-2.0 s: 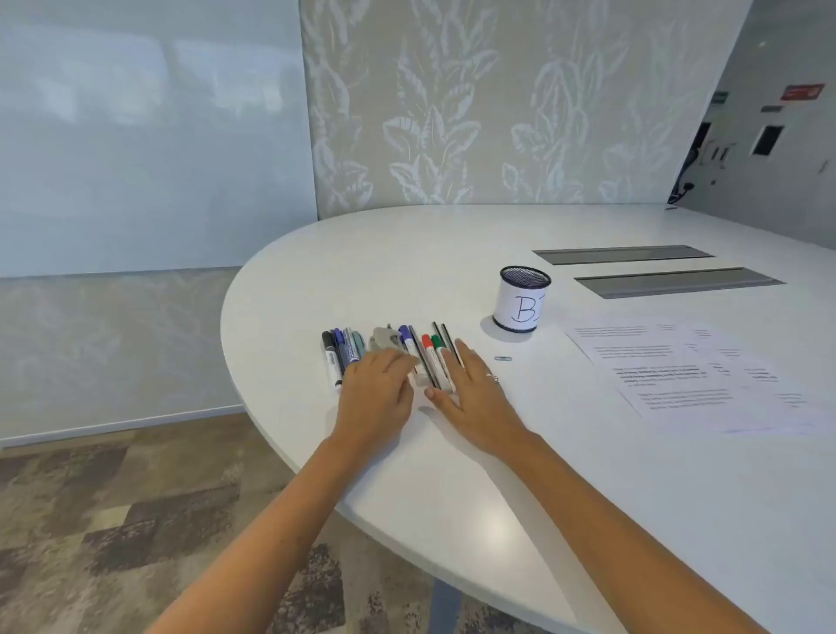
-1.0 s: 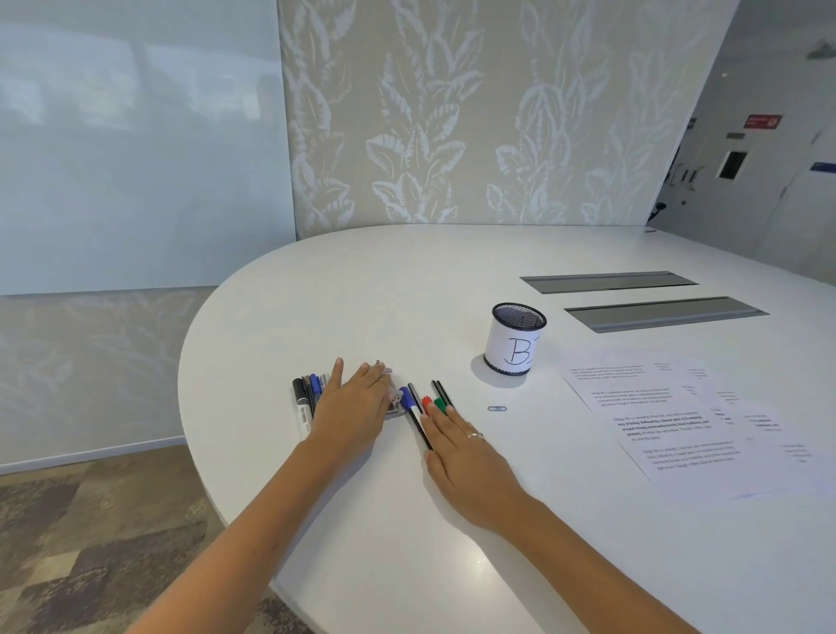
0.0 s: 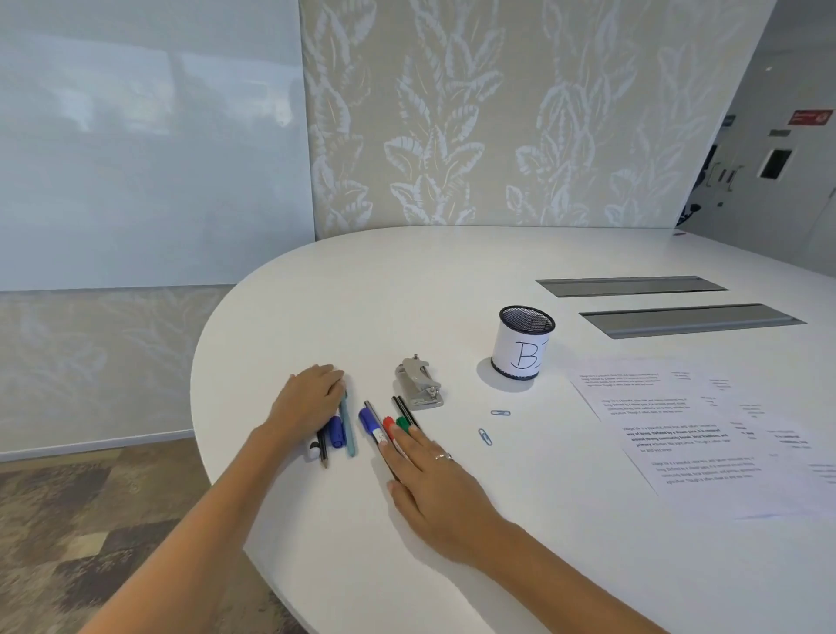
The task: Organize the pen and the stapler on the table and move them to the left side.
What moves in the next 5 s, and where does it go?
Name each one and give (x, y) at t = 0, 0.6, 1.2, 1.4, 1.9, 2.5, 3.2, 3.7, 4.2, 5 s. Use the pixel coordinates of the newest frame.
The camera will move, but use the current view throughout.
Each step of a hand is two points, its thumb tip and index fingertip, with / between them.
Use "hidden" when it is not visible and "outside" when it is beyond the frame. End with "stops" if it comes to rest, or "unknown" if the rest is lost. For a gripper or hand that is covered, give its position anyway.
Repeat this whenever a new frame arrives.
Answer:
bunch of blue, red and green markers with pencils: (391, 429) (361, 396) (375, 415) stops
gray hole punch: (418, 382) (418, 382) (418, 382) (418, 382) (418, 382) (418, 382) (467, 394) (554, 416) (565, 421) (565, 421)
blue paper clip: (500, 413) (500, 413) (500, 412) (470, 411) (402, 415) stops
blue paper clip: (485, 437) (485, 437) (483, 433) (472, 435) (445, 441) (411, 447) stops
left hand: (336, 381)/(339, 391) (335, 380)/(344, 380) (335, 380)/(340, 371) (336, 379)/(342, 371) (336, 381)/(340, 372) (336, 382)/(343, 378) (335, 383)/(345, 377) (335, 381)/(341, 363) (509, 357)/(507, 318) (663, 435)/(627, 403)
right hand: (393, 469)/(383, 428) (352, 417)/(359, 386) (483, 438)/(505, 412) (466, 448)/(479, 409) (409, 452)/(420, 412) (425, 402)/(435, 374) (468, 409)/(463, 372) (550, 431)/(552, 394) (623, 423)/(626, 405) (797, 434)/(825, 459)

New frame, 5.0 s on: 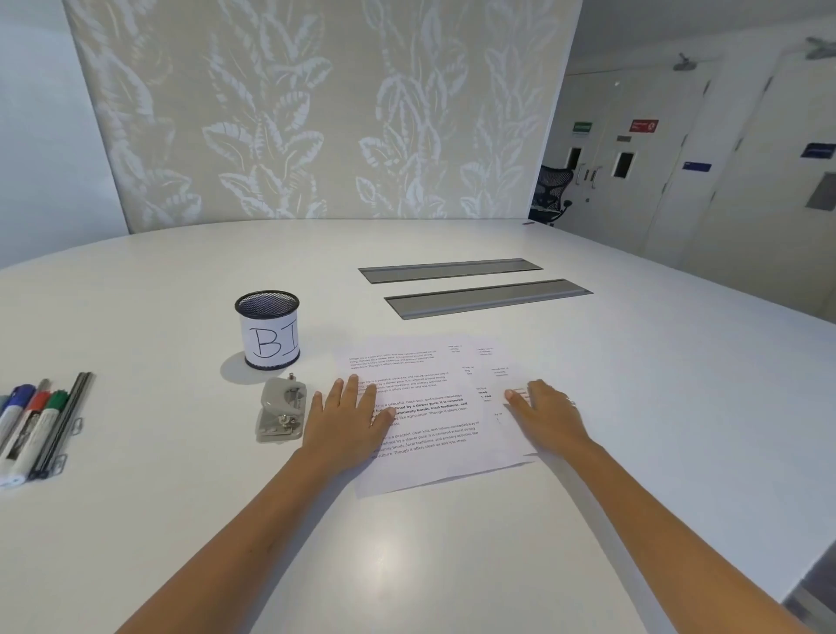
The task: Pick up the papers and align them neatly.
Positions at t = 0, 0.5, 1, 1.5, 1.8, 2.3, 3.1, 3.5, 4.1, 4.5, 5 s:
stack of printed papers: (431, 409) (421, 409) (425, 414) (431, 415) (429, 394) (427, 415) (445, 318) (447, 322) (460, 313) (460, 296) (449, 348)
left hand: (388, 409)/(371, 381) (388, 407)/(371, 379) (389, 410)/(374, 380) (386, 408)/(378, 376) (360, 363)/(317, 340) (380, 383)/(392, 370) (385, 302)/(399, 293) (387, 334)/(401, 322) (388, 264)/(389, 255) (366, 270)/(376, 272) (390, 310)/(393, 307)
right hand: (511, 391)/(531, 411) (469, 396)/(502, 385) (459, 387)/(493, 372) (477, 401)/(488, 381) (479, 383)/(491, 362) (474, 400)/(472, 383) (489, 334)/(489, 320) (486, 349)/(483, 336) (521, 271)/(536, 279) (582, 243)/(572, 226) (520, 327)/(520, 318)

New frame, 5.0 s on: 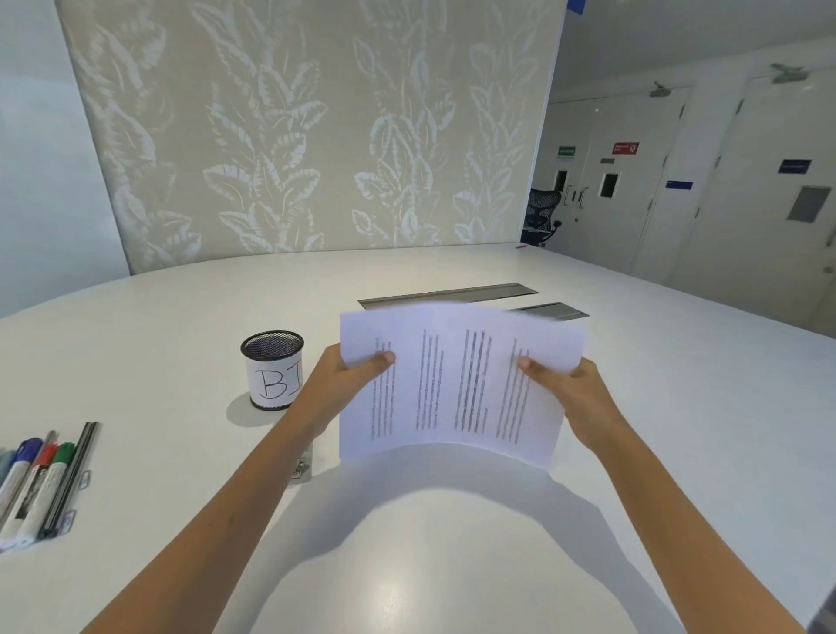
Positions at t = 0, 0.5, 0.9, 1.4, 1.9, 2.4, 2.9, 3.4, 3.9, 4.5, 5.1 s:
stack of printed papers: (453, 382) (448, 383) (460, 362) (461, 355) (436, 317) (451, 322) (444, 343) (440, 337) (448, 329) (427, 345) (459, 351)
left hand: (395, 351)/(398, 346) (392, 378)/(397, 366) (374, 347)/(344, 313) (427, 333)/(436, 327) (386, 305)/(403, 300) (407, 321)/(424, 310) (404, 329)/(419, 315) (401, 358)/(415, 342) (358, 316)/(293, 241) (368, 329)/(361, 349) (397, 344)/(390, 371)
right hand: (522, 361)/(521, 352) (503, 393)/(505, 379) (523, 372)/(526, 358) (510, 320)/(524, 317) (529, 287)/(538, 271) (496, 330)/(488, 319) (481, 335)/(476, 329) (463, 359)/(464, 346) (480, 357)/(481, 345) (505, 324)/(507, 315) (521, 362)/(518, 349)

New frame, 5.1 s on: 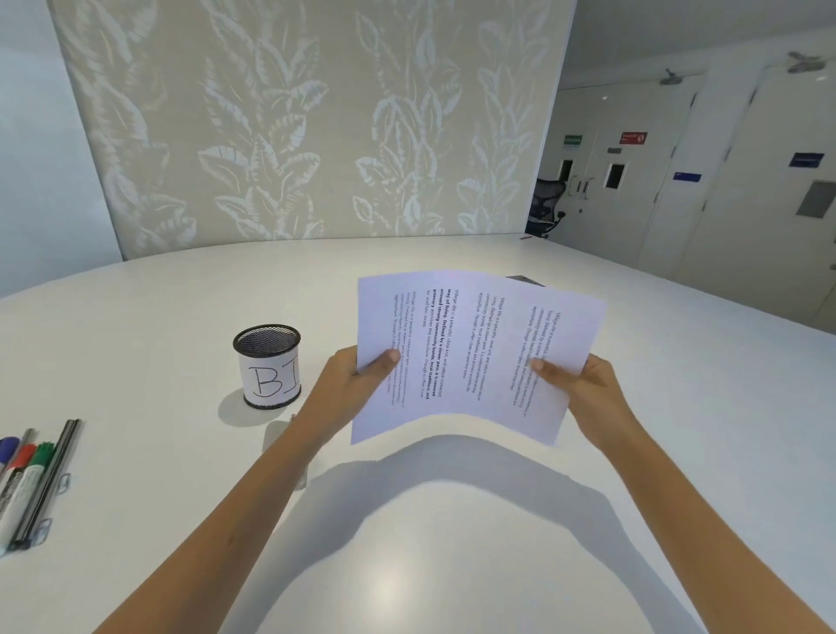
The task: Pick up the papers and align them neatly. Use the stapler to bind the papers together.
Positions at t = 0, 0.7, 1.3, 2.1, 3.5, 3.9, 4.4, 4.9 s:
gray hole punch: (278, 442) (278, 442) (278, 442) hidden (280, 433) (273, 422) stops
stack of printed papers: (468, 353) (457, 370) (453, 370) (446, 381) (414, 436) (409, 434) (399, 437) (383, 438)
left hand: (402, 345)/(392, 372) (397, 370)/(403, 366) (399, 389)/(403, 377) (347, 392)/(350, 390) (272, 414)/(264, 421) (265, 404)/(253, 415) stops
right hand: (536, 367)/(530, 351) (508, 398)/(508, 383) (576, 347)/(579, 354) (494, 412)/(491, 411) (480, 424)/(475, 412) (473, 422)/(467, 411) (464, 423)/(457, 415) (448, 422)/(443, 415)

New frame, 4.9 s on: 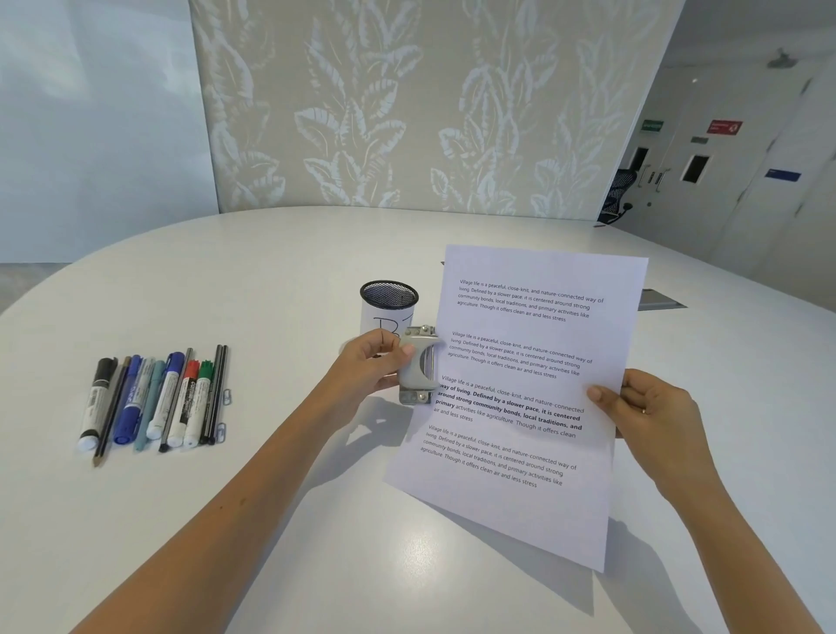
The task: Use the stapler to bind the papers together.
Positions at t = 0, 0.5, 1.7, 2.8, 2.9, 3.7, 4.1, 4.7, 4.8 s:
gray hole punch: (418, 365) (421, 372) (323, 416) (331, 413) (330, 413) (307, 375) (300, 361) (286, 373) (287, 372)
stack of printed papers: (520, 395) (516, 398) (418, 432) (421, 442) (422, 442) (484, 430) (486, 432) (477, 437) (477, 437)
left hand: (412, 348)/(404, 356) (415, 353)/(408, 360) (338, 385)/(346, 401) (345, 391)/(346, 406) (346, 387)/(346, 403) (312, 368)/(333, 370) (307, 356)/(337, 355) (297, 370)/(288, 357) (298, 373)/(289, 361)
right hand: (591, 387)/(588, 380) (588, 388)/(583, 376) (475, 430)/(473, 429) (487, 433)/(481, 437) (489, 432)/(483, 438) (545, 417)/(536, 413) (544, 419)/(535, 416) (537, 422)/(529, 419) (536, 421)/(528, 419)

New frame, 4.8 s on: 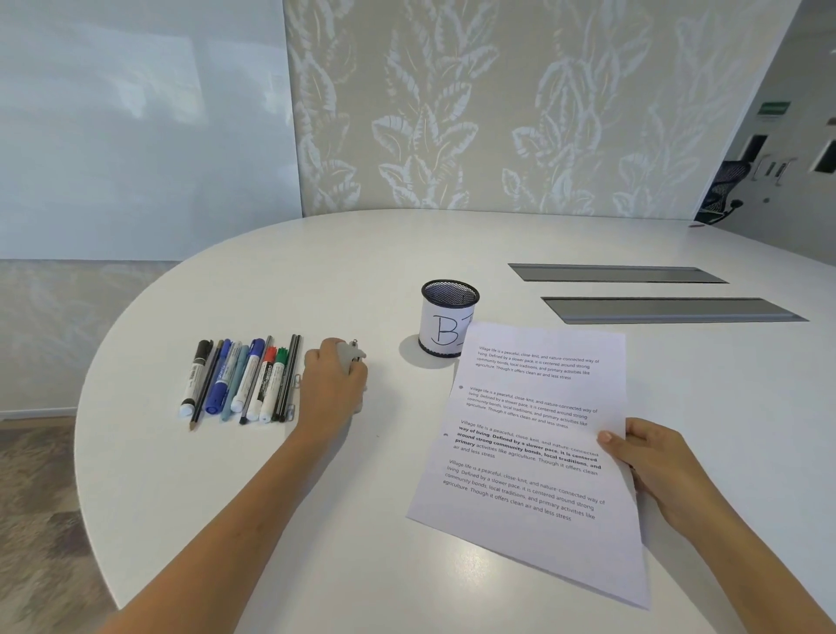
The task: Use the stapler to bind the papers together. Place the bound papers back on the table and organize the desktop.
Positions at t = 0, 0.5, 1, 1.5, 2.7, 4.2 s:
gray hole punch: (349, 362) (350, 369) (339, 383) stops
stack of printed papers: (533, 443) (532, 447) (568, 407) (671, 319) (677, 334) (695, 372)
left hand: (359, 364)/(351, 353) (344, 369)/(339, 348) (435, 338)/(425, 309) (533, 248)/(604, 270) (615, 329)/(624, 326) (611, 338)/(611, 327)
right hand: (600, 434)/(591, 430) (600, 436)/(593, 434) (642, 402)/(631, 394) (802, 302)/(781, 308) (711, 386)/(712, 376) (771, 382)/(778, 367)

